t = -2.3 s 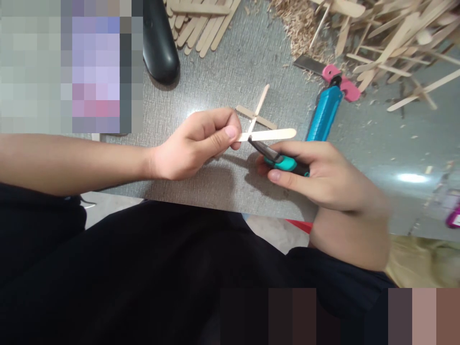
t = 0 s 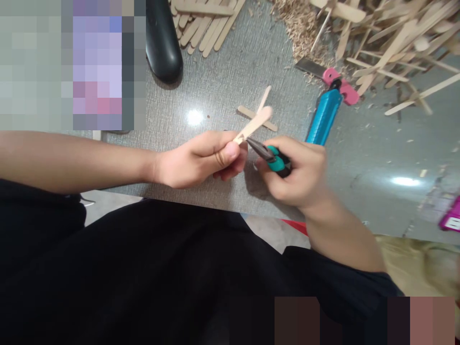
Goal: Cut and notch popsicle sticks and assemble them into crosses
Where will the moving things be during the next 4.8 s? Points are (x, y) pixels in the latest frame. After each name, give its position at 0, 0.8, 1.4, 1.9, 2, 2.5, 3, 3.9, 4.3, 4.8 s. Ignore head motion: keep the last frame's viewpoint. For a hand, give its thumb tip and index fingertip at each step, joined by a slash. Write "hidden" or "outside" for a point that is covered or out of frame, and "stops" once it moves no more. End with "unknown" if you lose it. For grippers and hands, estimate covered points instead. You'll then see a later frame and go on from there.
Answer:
teal needle-nose pliers: (273, 158) (292, 149) (312, 147) (371, 122) (334, 132) (307, 131) (290, 147) (291, 153) (334, 105) (316, 101)
notched popsicle stick: (249, 128) (248, 122) (271, 135) (258, 128) (256, 124) (260, 117) (256, 95) (263, 141) (260, 105) (253, 103)
left hand: (268, 156)/(232, 173) (272, 159)/(244, 191) (276, 147)/(224, 190) (260, 153)/(222, 181) (258, 151)/(225, 178) (269, 147)/(228, 176) (246, 112)/(209, 142) (245, 142)/(208, 163) (250, 117)/(240, 143) (253, 121)/(239, 136)
right hand: (256, 166)/(260, 165) (279, 152)/(280, 143) (290, 152)/(298, 130) (344, 125)/(345, 99) (329, 135)/(325, 112) (291, 139)/(293, 115) (280, 155)/(273, 143) (263, 158)/(264, 152) (289, 121)/(320, 95) (287, 106)/(305, 85)

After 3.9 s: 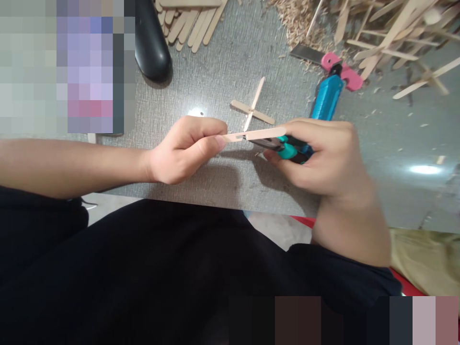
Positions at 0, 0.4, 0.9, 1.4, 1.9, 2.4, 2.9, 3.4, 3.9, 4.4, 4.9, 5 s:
teal needle-nose pliers: (285, 147) (328, 94) (306, 90) (316, 88) stops
notched popsicle stick: (254, 135) (249, 99) (241, 96) (240, 101) (248, 108) (243, 117) (244, 126) (245, 127) (245, 127) (220, 94) (202, 79) (197, 75)
popsicle stick cross: (252, 111) (252, 111) (252, 111) (253, 103) (288, 101) (299, 109) (291, 123) (308, 125) (302, 117) (261, 149) (265, 151) (266, 145)
left hand: (234, 138)/(202, 161) (238, 112)/(233, 139) (241, 116)/(231, 132) (238, 114)/(221, 139) (239, 122)/(228, 143) (238, 129)/(230, 146) (239, 136)/(231, 149) (238, 139)/(230, 153) (241, 137)/(225, 155) (244, 131)/(201, 142) (241, 131)/(191, 133) (234, 125)/(188, 131)
right hand: (260, 153)/(260, 147) (286, 113)/(317, 84) (284, 97)/(302, 74) (252, 103)/(252, 108) (265, 108)/(263, 111) (266, 117)/(259, 118) (274, 117)/(250, 124) (278, 122)/(244, 119) (272, 117)/(252, 107) (242, 140)/(231, 137) (239, 155)/(242, 136) (258, 142)/(260, 133)

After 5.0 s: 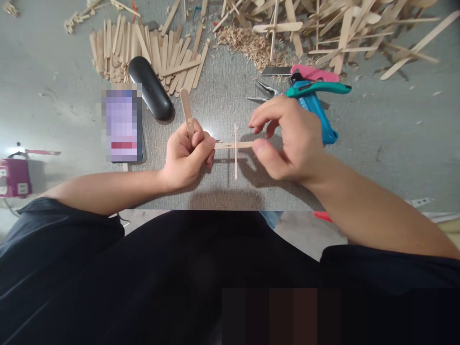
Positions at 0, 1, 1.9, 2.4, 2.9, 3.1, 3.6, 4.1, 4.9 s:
notched popsicle stick: (188, 113) (230, 152) (229, 155) (229, 153) (231, 152) (235, 151) (234, 152) (235, 146) (233, 138)
popsicle stick cross: (236, 146) (258, 150) (229, 161) (227, 161) (231, 158) (232, 159) (230, 159) (229, 152) (229, 146)
left hand: (220, 138)/(191, 149) (224, 163)/(211, 171) (219, 164)/(224, 169) (223, 160)/(229, 171) (223, 161)/(227, 165) (224, 161)/(227, 168) (225, 162)/(222, 169) (231, 157)/(220, 170) (242, 151)/(220, 168)
right hand: (246, 146)/(246, 139) (260, 138)/(270, 170) (223, 164)/(240, 179) (225, 161)/(235, 176) (228, 156)/(232, 170) (227, 166)/(216, 164) (224, 162)/(223, 170) (222, 158)/(241, 170) (236, 146)/(246, 128)

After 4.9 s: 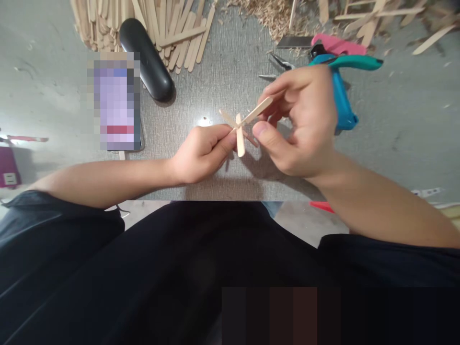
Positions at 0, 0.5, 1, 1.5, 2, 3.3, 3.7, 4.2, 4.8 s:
notched popsicle stick: (244, 121) (246, 126) (240, 124) (235, 125) (245, 104) (236, 114) (237, 115) (254, 91) outside
popsicle stick cross: (239, 130) (242, 134) (238, 132) (238, 131) (245, 106) (240, 119) (248, 112) (262, 90) outside
left hand: (256, 136)/(226, 157) (248, 141)/(221, 164) (247, 138)/(219, 157) (228, 137)/(228, 132) (228, 133)/(223, 112) (232, 138)/(229, 116) (232, 130)/(227, 107) (224, 130)/(218, 107) (227, 133)/(228, 117)
right hand: (249, 130)/(260, 109) (237, 133)/(257, 101) (250, 129)/(244, 125) (238, 136)/(231, 110) (238, 129)/(250, 104) (228, 129)/(247, 95) (243, 116)/(236, 110) (251, 92)/(249, 91) outside

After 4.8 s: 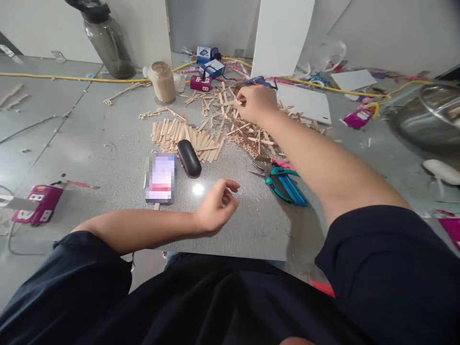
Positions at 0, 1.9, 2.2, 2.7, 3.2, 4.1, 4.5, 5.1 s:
teal needle-nose pliers: (275, 178) (281, 178) (284, 171) (299, 161) (317, 155) (325, 156) (314, 161) (265, 174)
plain popsicle stick: hidden hidden hidden (239, 178) (246, 164) (256, 158) (248, 177) (233, 211)
left hand: (236, 200)/(237, 190) (220, 159)/(222, 158) (210, 148)/(206, 144) (234, 177)/(233, 178) (238, 164)/(237, 166) (246, 158)/(246, 164) (267, 225)/(257, 226) (231, 207)/(222, 209)
right hand: (236, 104)/(237, 103) (279, 169)/(275, 164) (286, 166)/(281, 161) (300, 159)/(295, 152) (315, 154)/(310, 146) (320, 153)/(314, 145) (309, 158)/(303, 150) (264, 168)/(261, 167)

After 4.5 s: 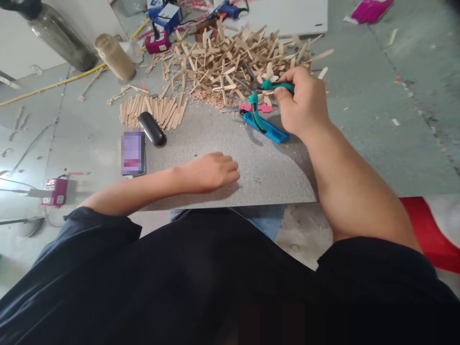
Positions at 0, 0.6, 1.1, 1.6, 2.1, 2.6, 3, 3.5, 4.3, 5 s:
teal needle-nose pliers: (260, 93) (220, 126) stops
blue-handled cutters: (267, 127) (265, 126) (264, 124) (272, 96) (211, 186) (300, 165) (292, 118) (264, 140) (272, 132) (271, 130)
plain popsicle stick: (215, 136) (201, 171) (195, 164) (200, 174) (193, 189) (280, 162) (279, 115) (252, 138) (267, 119) (258, 127)
left hand: (231, 177)/(225, 181) (197, 168)/(193, 172) (195, 182)/(189, 181) (189, 173)/(192, 178) (190, 180)/(186, 188) (196, 181)/(195, 180) (196, 181)/(196, 180) (200, 182)/(200, 184) stops
right hand: (272, 92)/(268, 85) (231, 121)/(230, 121) (261, 138)/(264, 117) (250, 113)/(258, 116) (218, 183)/(209, 185) (301, 166)/(289, 167) (292, 120)/(286, 120) (258, 142)/(254, 142) (275, 127)/(268, 126) (265, 128)/(256, 128)

